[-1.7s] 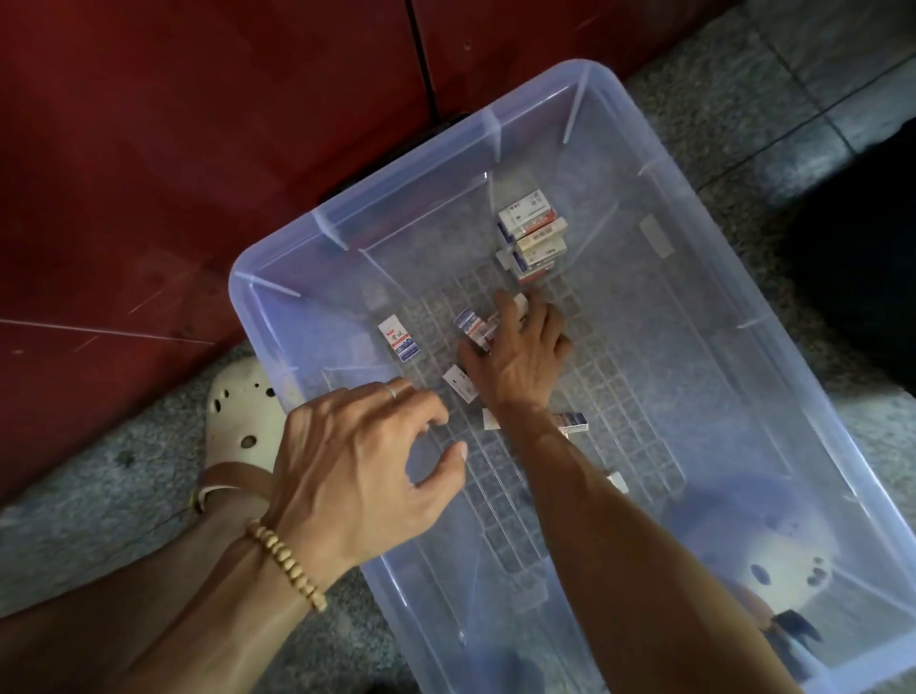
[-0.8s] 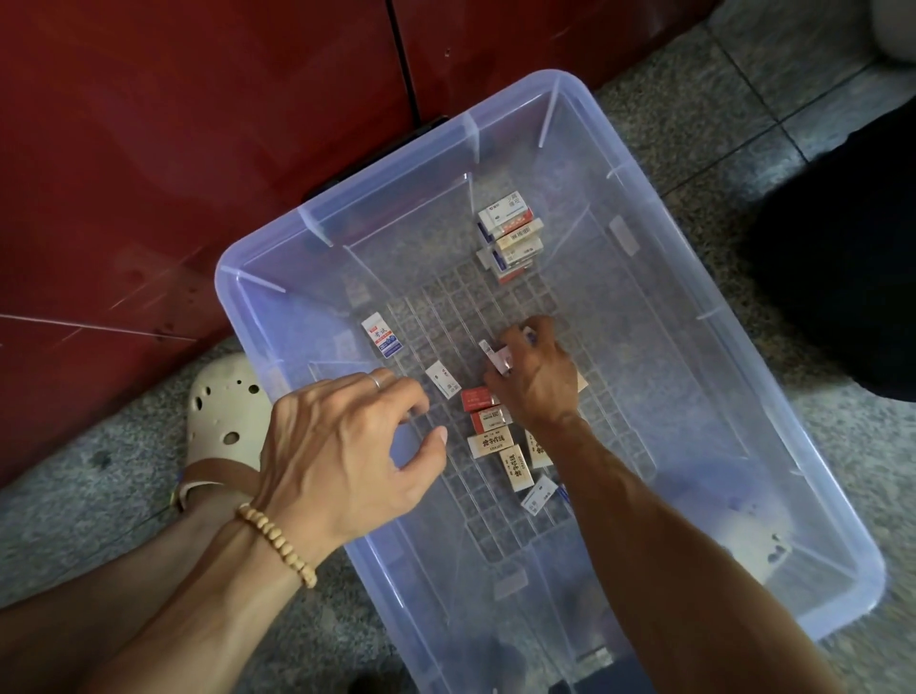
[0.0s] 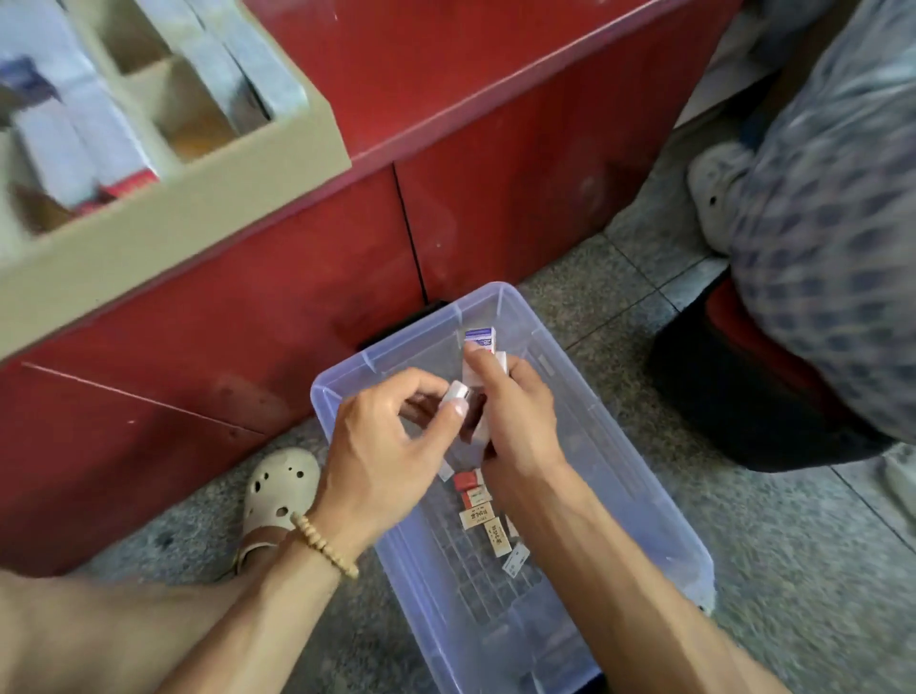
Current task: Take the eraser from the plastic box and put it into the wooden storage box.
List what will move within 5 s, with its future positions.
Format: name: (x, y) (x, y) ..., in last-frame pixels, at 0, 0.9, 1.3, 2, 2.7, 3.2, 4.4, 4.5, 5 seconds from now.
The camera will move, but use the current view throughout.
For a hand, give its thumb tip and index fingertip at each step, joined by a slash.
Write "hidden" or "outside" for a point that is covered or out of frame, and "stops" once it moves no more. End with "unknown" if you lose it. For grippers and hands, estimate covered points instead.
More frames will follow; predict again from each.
blue and white eraser: (479, 343) (251, 267) outside outside outside outside outside outside outside
beige eraser: hidden (324, 286) (213, 174) (264, 159) (286, 147) (243, 156) (293, 152) (295, 150) (220, 140)
red and white eraser: hidden hidden hidden hidden (358, 170) hidden (369, 188) (374, 186) (348, 194)
red and white eraser: hidden (432, 390) (335, 250) (346, 235) (376, 229) (350, 240) (390, 248) (394, 246) (373, 258)
left hand: (462, 394)/(461, 402) (213, 211)/(279, 260) outside outside (14, 88)/outside outside outside outside outside
right hand: (464, 349)/(474, 375) (196, 298)/(270, 301) (168, 118)/(197, 154) (249, 107)/(251, 148) (336, 119)/(268, 124) (235, 123)/(229, 94) (295, 120)/(282, 130) (294, 118)/(284, 121) (256, 116)/(288, 129)

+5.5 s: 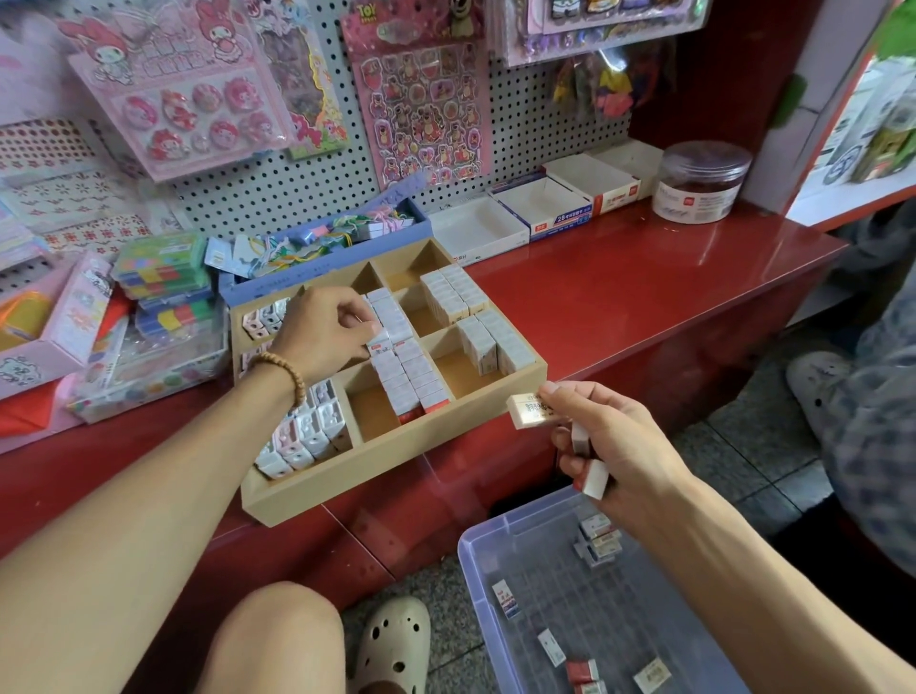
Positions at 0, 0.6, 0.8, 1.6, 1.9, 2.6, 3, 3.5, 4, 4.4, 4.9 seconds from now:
beige eraser: (531, 409) (536, 405) (520, 364) (415, 283) (415, 287) (415, 295) stops
red and white eraser: (580, 438) (576, 428) (590, 409) (606, 349) (602, 346) (551, 403) (399, 390) (404, 395) (407, 407) hidden hidden
red and white eraser: (593, 479) (584, 472) (597, 448) (609, 378) (604, 374) (577, 395) (547, 403) (528, 415) (512, 413) (486, 416) (369, 399)
left hand: (373, 327)/(374, 327) (534, 387)/(530, 382) (507, 360)/(504, 345) (418, 284)/(419, 277) (429, 261)/(425, 234) (539, 391)/(553, 380) (381, 369)/(388, 366) (400, 384)/(400, 377) (403, 397)/(415, 398) (419, 385)/(416, 390) (360, 397)/(372, 373)
right hand: (533, 391)/(540, 399) (537, 376)/(551, 389) (555, 354)/(566, 363) (581, 305)/(588, 312) (583, 301)/(583, 315) (569, 330)/(544, 369) (527, 418)/(522, 385) (510, 415)/(521, 394) (502, 407)/(517, 397) (489, 416)/(485, 384) (413, 423)/(422, 422)

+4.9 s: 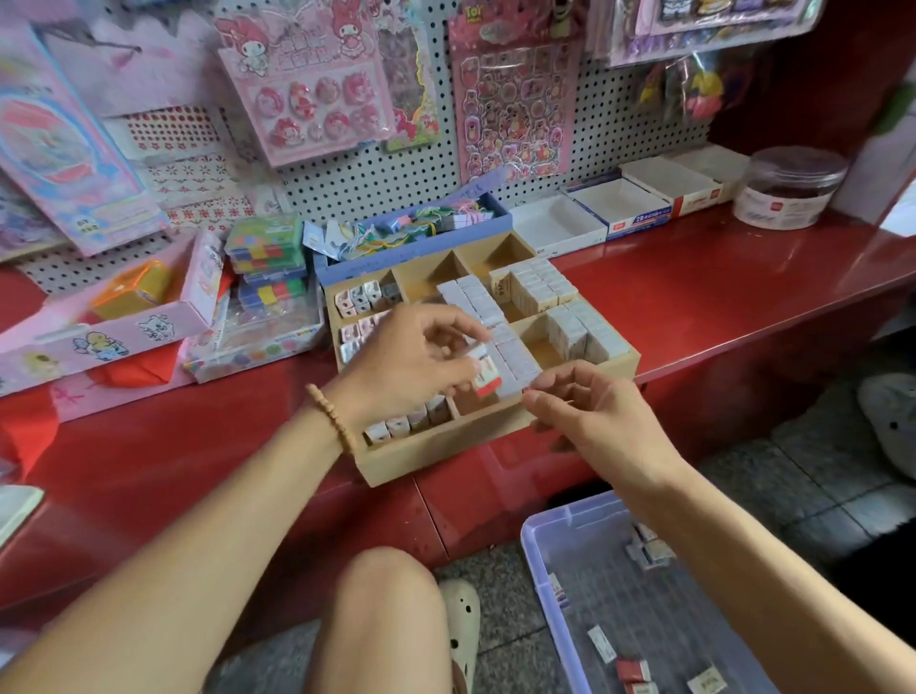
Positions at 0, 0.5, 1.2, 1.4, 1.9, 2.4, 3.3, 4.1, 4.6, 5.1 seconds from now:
red and white eraser: (482, 371) (457, 340) (453, 352) stops
white eraser: hidden hidden hidden hidden hidden hidden hidden hidden (705, 587) (747, 563)
red and white eraser: hidden hidden hidden hidden hidden hidden hidden hidden (698, 564) (725, 554)
left hand: (471, 369)/(485, 347) (457, 347)/(460, 338) (539, 429)/(531, 426) (645, 569)/(631, 566) (636, 623)/(616, 622) (614, 601)/(595, 595) (618, 599)/(598, 592) (616, 597)/(597, 591) (683, 592)/(658, 529) (770, 593)/(761, 533)
right hand: (523, 395)/(530, 397) (603, 415)/(605, 420) (652, 440)/(654, 448) (686, 468)/(691, 474) (668, 577)/(688, 578) (644, 519)/(641, 537) (637, 519)/(643, 533) (652, 521)/(652, 520) (693, 560)/(639, 546) (731, 529)/(656, 511)

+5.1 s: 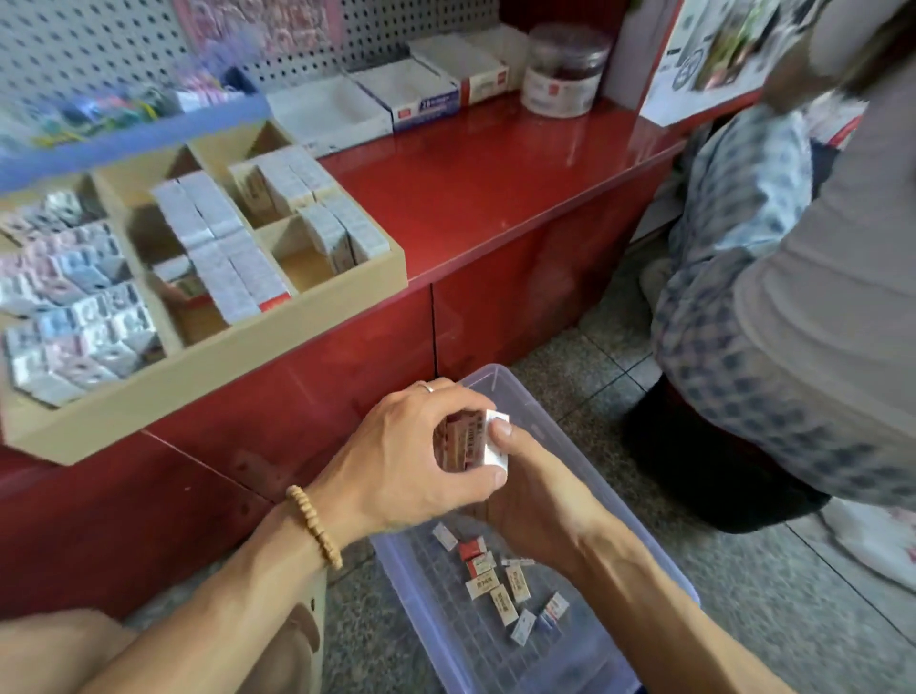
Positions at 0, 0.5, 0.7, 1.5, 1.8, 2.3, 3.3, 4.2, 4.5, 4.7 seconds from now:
white eraser: (495, 444) (471, 365) (440, 324) (334, 236) (327, 231) hidden hidden hidden hidden hidden
red and white eraser: (497, 438) (498, 415) (487, 377) (476, 268) (457, 262) (429, 253) (167, 207) (172, 272) stops
blue and white eraser: hidden (486, 454) (475, 416) (470, 305) (451, 302) (427, 302) (391, 272) (357, 274) (304, 266) (301, 268)
blue and white eraser: hidden hidden hidden hidden hidden hidden (357, 278) (321, 280) (265, 274) (263, 283)
left hand: (507, 467)/(508, 412) (487, 398)/(476, 344) (445, 334)/(440, 299) (344, 252)/(329, 230) (344, 263)/(330, 221) (437, 270)/(433, 249) (175, 224)/(188, 180) (198, 296)/(168, 261) (236, 196)/(244, 224) (297, 226)/(293, 256)
right hand: (476, 416)/(427, 414) (483, 421)/(440, 402) (472, 383)/(422, 371) (470, 265)/(423, 271) (447, 260)/(410, 267) (417, 239)/(381, 261) (364, 269)/(348, 272) (325, 276)/(312, 273) (264, 260)/(265, 271) (261, 245)/(256, 268)

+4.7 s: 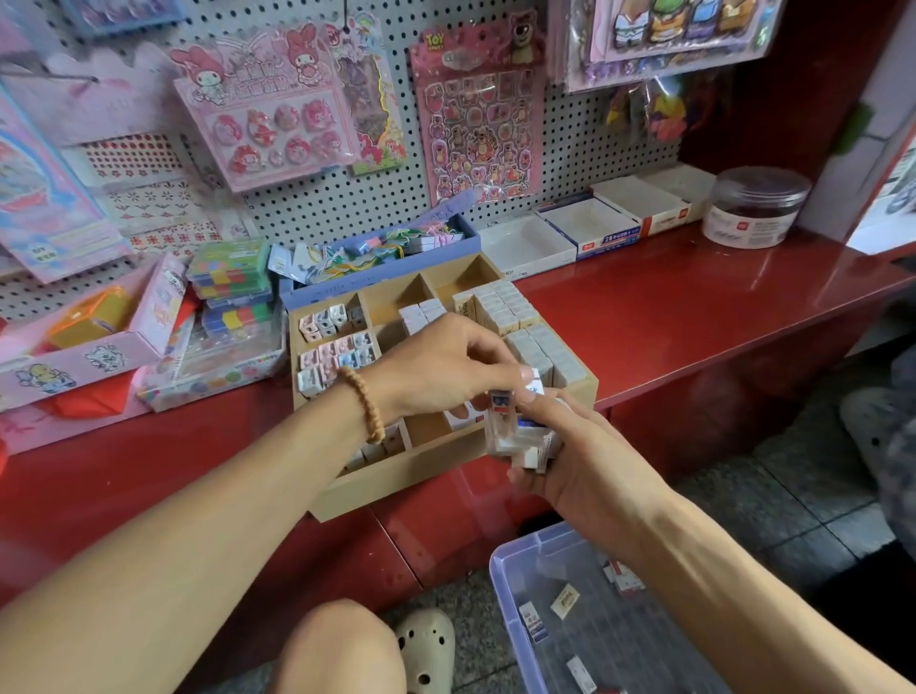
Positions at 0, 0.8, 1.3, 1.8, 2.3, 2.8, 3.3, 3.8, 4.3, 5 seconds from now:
blue and white eraser: (530, 399) (383, 310) (393, 322) (396, 324) (396, 324) (396, 324) (396, 324) (396, 324) (396, 324) hidden
beige eraser: hidden (559, 385) (549, 383) (545, 383) (545, 350) (487, 284) (457, 292) (466, 305) stops
blue and white eraser: (501, 409) (536, 379) (526, 379) (519, 381) (551, 391) (569, 364) (585, 363) (573, 368) (550, 375) (388, 319)
left hand: (536, 369)/(528, 391) (376, 308)/(377, 297) (393, 325)/(394, 318) (505, 312)/(500, 334) (543, 341)/(536, 350) (487, 292)/(484, 275) (461, 299)/(456, 282) (472, 314)/(462, 294) (550, 372)/(555, 363) (383, 318)/(379, 306)
right hand: (513, 386)/(489, 392) (548, 385)/(523, 369) (538, 385)/(514, 371) (533, 384)/(513, 373) (557, 364)/(527, 362) (567, 371)/(548, 353) (582, 369)/(566, 354) (571, 374)/(556, 360) (556, 377)/(540, 383) (532, 390)/(523, 371)

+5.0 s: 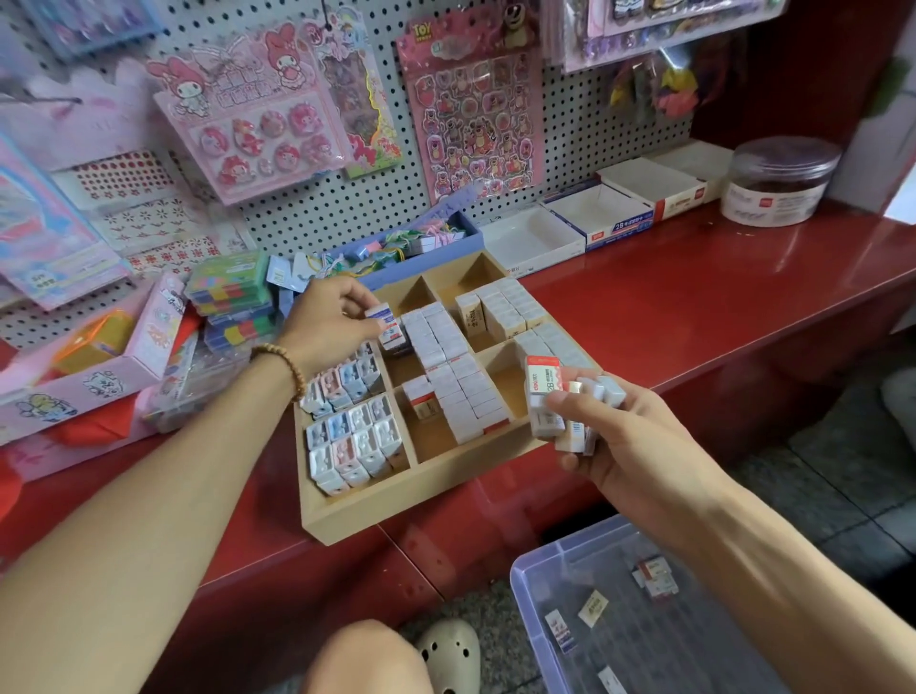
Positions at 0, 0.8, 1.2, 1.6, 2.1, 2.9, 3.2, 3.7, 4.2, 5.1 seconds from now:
red and white eraser: (542, 388) (549, 383) (537, 378) (412, 371) (426, 400) hidden hidden hidden hidden (418, 403)
white eraser: (545, 424) (534, 416) (534, 423) (543, 422) (565, 421) (540, 375) (554, 374) (560, 379) stops
beige eraser: (571, 428) (563, 434) (564, 421) (573, 434) (596, 436) (647, 429) (666, 423) (670, 420) (579, 364) (477, 317)
blue and white eraser: hidden hidden (588, 403) (599, 418) (624, 421) (682, 435) (704, 435) (706, 432) (641, 393) (624, 387)
left hand: (382, 327)/(376, 314) (406, 327)/(389, 310) (539, 378)/(540, 364) (406, 378)/(401, 365) (429, 414)/(419, 399) (547, 372)/(545, 348) (561, 376)/(557, 359) (553, 371)/(559, 372) (580, 336)/(580, 327) (472, 308)/(481, 305)
right hand: (539, 401)/(530, 379) (545, 404)/(520, 386) (535, 418)/(520, 385) (535, 453)/(534, 404) (556, 451)/(549, 400) (633, 422)/(618, 408) (663, 405)/(646, 406) (666, 408)/(647, 407) (629, 339)/(594, 379) (616, 388)/(600, 367)

